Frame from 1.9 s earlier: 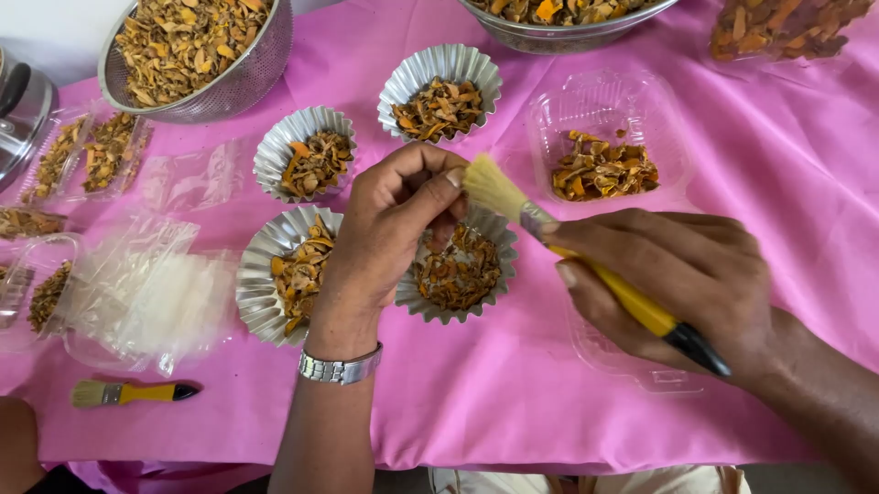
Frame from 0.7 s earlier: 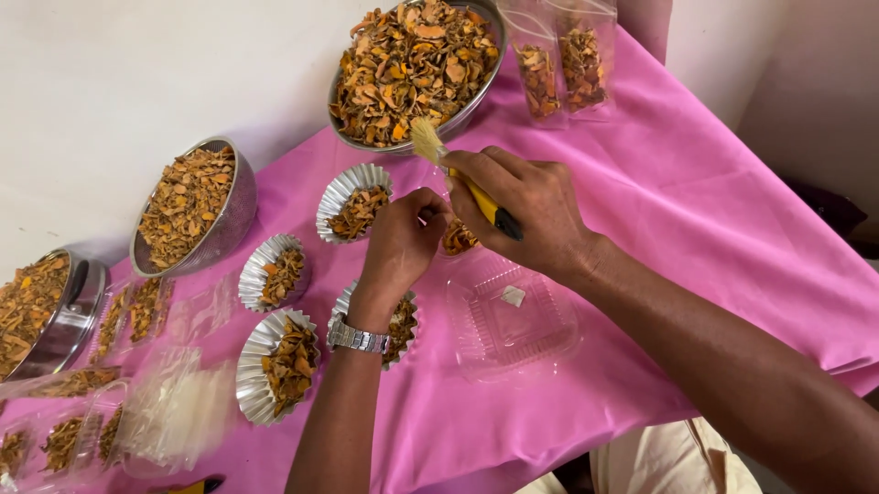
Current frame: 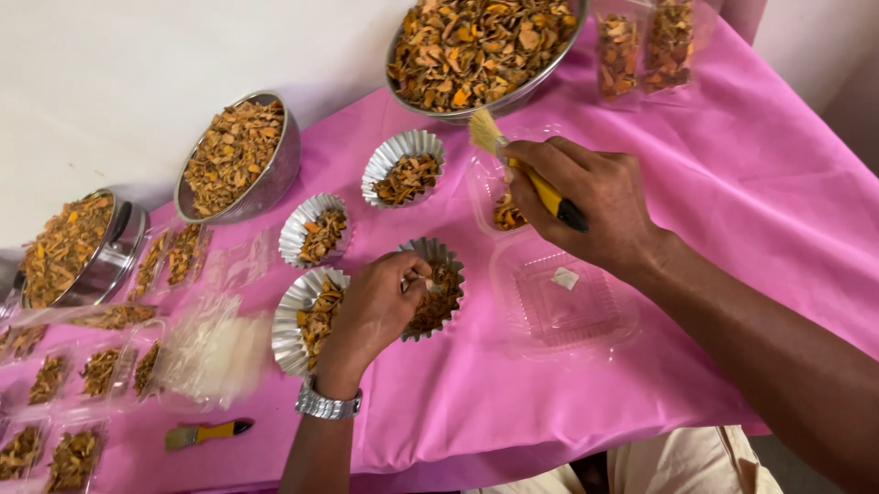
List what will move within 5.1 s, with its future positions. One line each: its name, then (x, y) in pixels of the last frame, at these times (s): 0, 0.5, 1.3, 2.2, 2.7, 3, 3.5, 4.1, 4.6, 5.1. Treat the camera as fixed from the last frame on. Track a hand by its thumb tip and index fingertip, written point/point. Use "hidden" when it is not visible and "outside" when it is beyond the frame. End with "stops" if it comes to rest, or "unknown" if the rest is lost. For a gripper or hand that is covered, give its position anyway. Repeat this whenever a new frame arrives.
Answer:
yellow-handled paintbrush: (529, 170) (523, 180) (517, 191) (511, 206) (505, 214) (507, 214) (495, 248) (471, 289) (472, 272) (477, 285)
left hand: (424, 286)/(431, 277) (429, 280)/(424, 280) (424, 281)/(422, 277) (418, 295)/(425, 281) (413, 311)/(409, 304) (418, 311)/(424, 303) (407, 286)/(422, 269) (416, 259)/(418, 238) (400, 261)/(394, 243) (407, 258)/(397, 244)
right hand: (514, 174)/(506, 161) (504, 182)/(496, 170) (503, 191)/(494, 179) (498, 201)/(490, 195) (493, 211)/(485, 205) (493, 211)/(485, 203) (479, 253)/(465, 239) (461, 296)/(438, 274) (461, 277)/(449, 259) (464, 293)/(452, 271)

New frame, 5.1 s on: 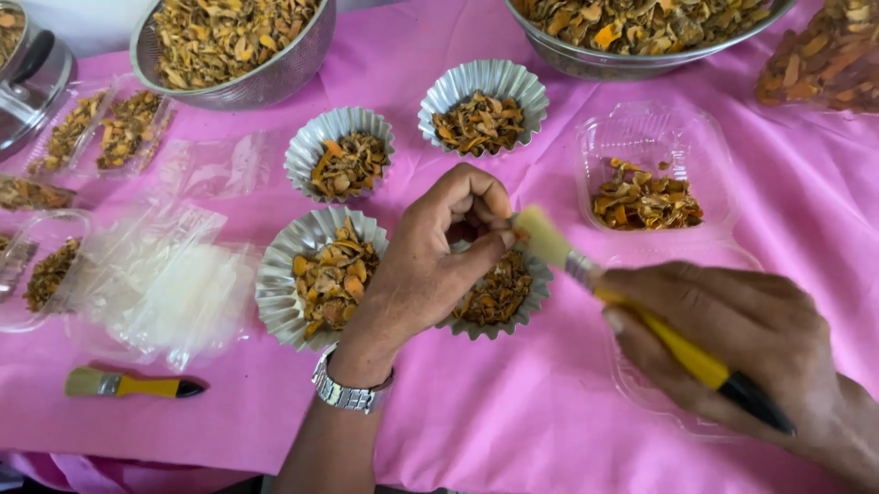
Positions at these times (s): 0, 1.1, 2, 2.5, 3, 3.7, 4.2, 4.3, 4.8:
yellow-handled paintbrush: (648, 318) (800, 187) (722, 243) (689, 280) (668, 325) (662, 325) (671, 315) (666, 322) (678, 274)
dried turmeric slice: hidden hidden hidden hidden (512, 231) (511, 214) (524, 223) (515, 226) (527, 214)
left hand: (509, 240)/(509, 219) (574, 186)/(596, 195) (463, 278)/(465, 292) (485, 264)/(486, 280) (509, 217)/(516, 231) (499, 220)/(509, 238) (529, 232)/(533, 214) (518, 237)/(532, 205) (531, 223)/(521, 195)
right hand: (615, 322)/(607, 286) (766, 180)/(781, 143) (696, 254)/(686, 194) (658, 285)/(648, 230) (633, 309)/(621, 285) (639, 330)/(626, 282) (641, 300)/(630, 265) (637, 315)/(628, 281) (645, 264)/(652, 248)

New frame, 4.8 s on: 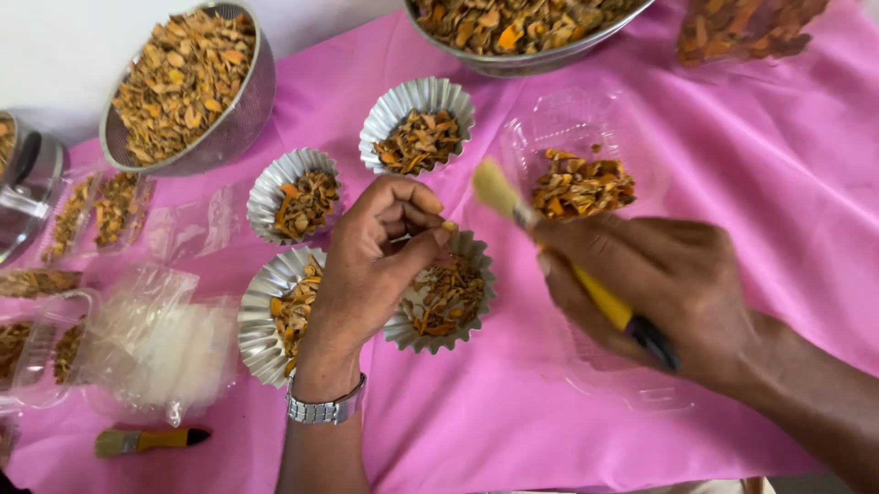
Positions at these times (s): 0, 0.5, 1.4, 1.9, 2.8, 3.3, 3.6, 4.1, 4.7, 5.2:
yellow-handled paintbrush: (574, 263) (665, 141) (610, 213) (562, 279) (560, 306) (550, 309) (562, 309) (552, 315) (669, 131) (686, 105)
dried turmeric slice: hidden hidden hidden hidden (435, 221) (430, 223) (438, 223) (439, 225) (435, 199) hidden
left hand: (454, 234)/(440, 211) (553, 164)/(580, 170) (463, 290)/(474, 298) (436, 260)/(457, 261) (432, 226)/(438, 217) (438, 223)/(443, 218) (440, 225)/(443, 221) (447, 223)/(450, 228) (439, 198)/(433, 208) (540, 158)/(549, 164)
right hand: (546, 258)/(546, 243) (653, 138)/(647, 107) (585, 202)/(580, 177) (536, 272)/(525, 252) (536, 298)/(519, 277) (530, 306)/(512, 278) (546, 294)/(524, 275) (532, 300)/(512, 279) (652, 123)/(654, 91) (655, 113)/(667, 79)

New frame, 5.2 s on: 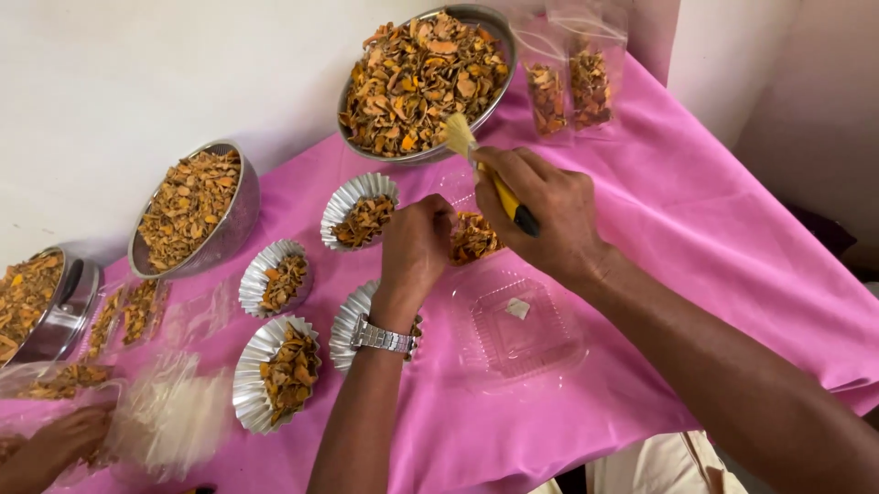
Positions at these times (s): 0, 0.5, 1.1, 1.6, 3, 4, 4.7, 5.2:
yellow-handled paintbrush: (492, 174) (486, 179) (478, 192) (465, 219) (424, 323) (478, 193) (478, 199) (471, 212)
left hand: (450, 217)/(459, 219) (439, 228)/(446, 231) (400, 344)/(400, 336) (384, 320)/(387, 319) (371, 303)/(378, 296) (430, 246)/(440, 237) (381, 364)/(384, 341) (391, 346)/(384, 348)
right hand: (477, 182)/(472, 162) (476, 184)/(469, 166) (472, 192)/(462, 183) (452, 215)/(442, 210) (416, 321)/(399, 305) (468, 194)/(460, 183) (469, 202)/(455, 189) (465, 210)/(452, 194)

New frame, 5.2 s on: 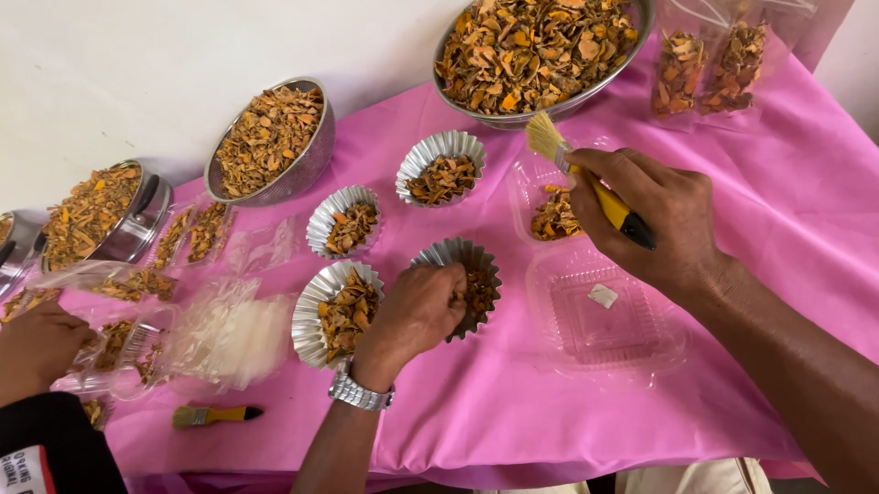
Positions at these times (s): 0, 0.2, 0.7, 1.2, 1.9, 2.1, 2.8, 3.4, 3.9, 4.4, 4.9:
yellow-handled paintbrush: (589, 181) (582, 189) (550, 230) (507, 289) (502, 295) (507, 296) (548, 235) (603, 152) (589, 171) (578, 184) (553, 226)
dried turmeric slice: hidden (454, 290) (455, 276) (444, 243) (437, 250) (437, 252) (446, 252) hidden hidden hidden hidden
left hand: (452, 311)/(448, 312) (449, 294)/(461, 288) (457, 275)/(451, 293) (439, 255)/(448, 267) (438, 254)/(436, 249) (441, 260)/(440, 253) (443, 252)/(449, 247) (543, 193)/(555, 192) (454, 307)/(459, 289) (451, 298)/(456, 300) (460, 260)/(460, 262)
right hand: (581, 178)/(574, 158) (571, 186)/(564, 167) (534, 228)/(518, 206) (500, 288)/(476, 264) (489, 296)/(475, 278) (495, 293)/(474, 275) (534, 231)/(524, 220) (591, 152)/(588, 141) (579, 173)/(567, 159) (566, 179)/(554, 173) (528, 226)/(524, 204)

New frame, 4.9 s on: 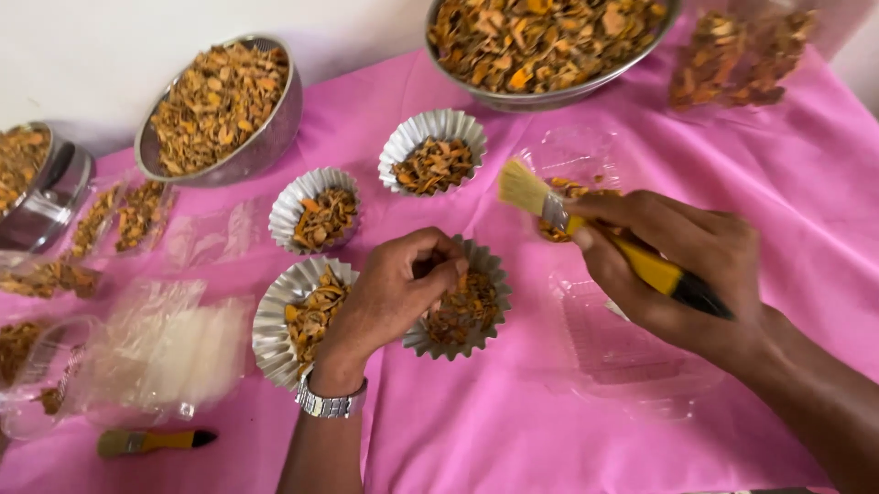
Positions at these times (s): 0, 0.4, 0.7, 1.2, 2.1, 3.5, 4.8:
yellow-handled paintbrush: (611, 242) (568, 295) (566, 306) (555, 304) (559, 303) (645, 191) (543, 314)
dried turmeric slice: (463, 279) (444, 246) (443, 250) (448, 246) (449, 258) hidden hidden
left hand: (469, 269)/(467, 270) (440, 237)/(442, 242) (439, 239)/(444, 241) (445, 239)/(449, 238) (455, 261)/(451, 244) (473, 318)/(483, 300) (457, 298)/(471, 278)
right hand: (578, 239)/(573, 211) (543, 297)/(526, 267) (544, 308)/(527, 275) (535, 311)/(512, 280) (535, 305)/(515, 274) (626, 181)/(623, 157) (523, 320)/(495, 288)

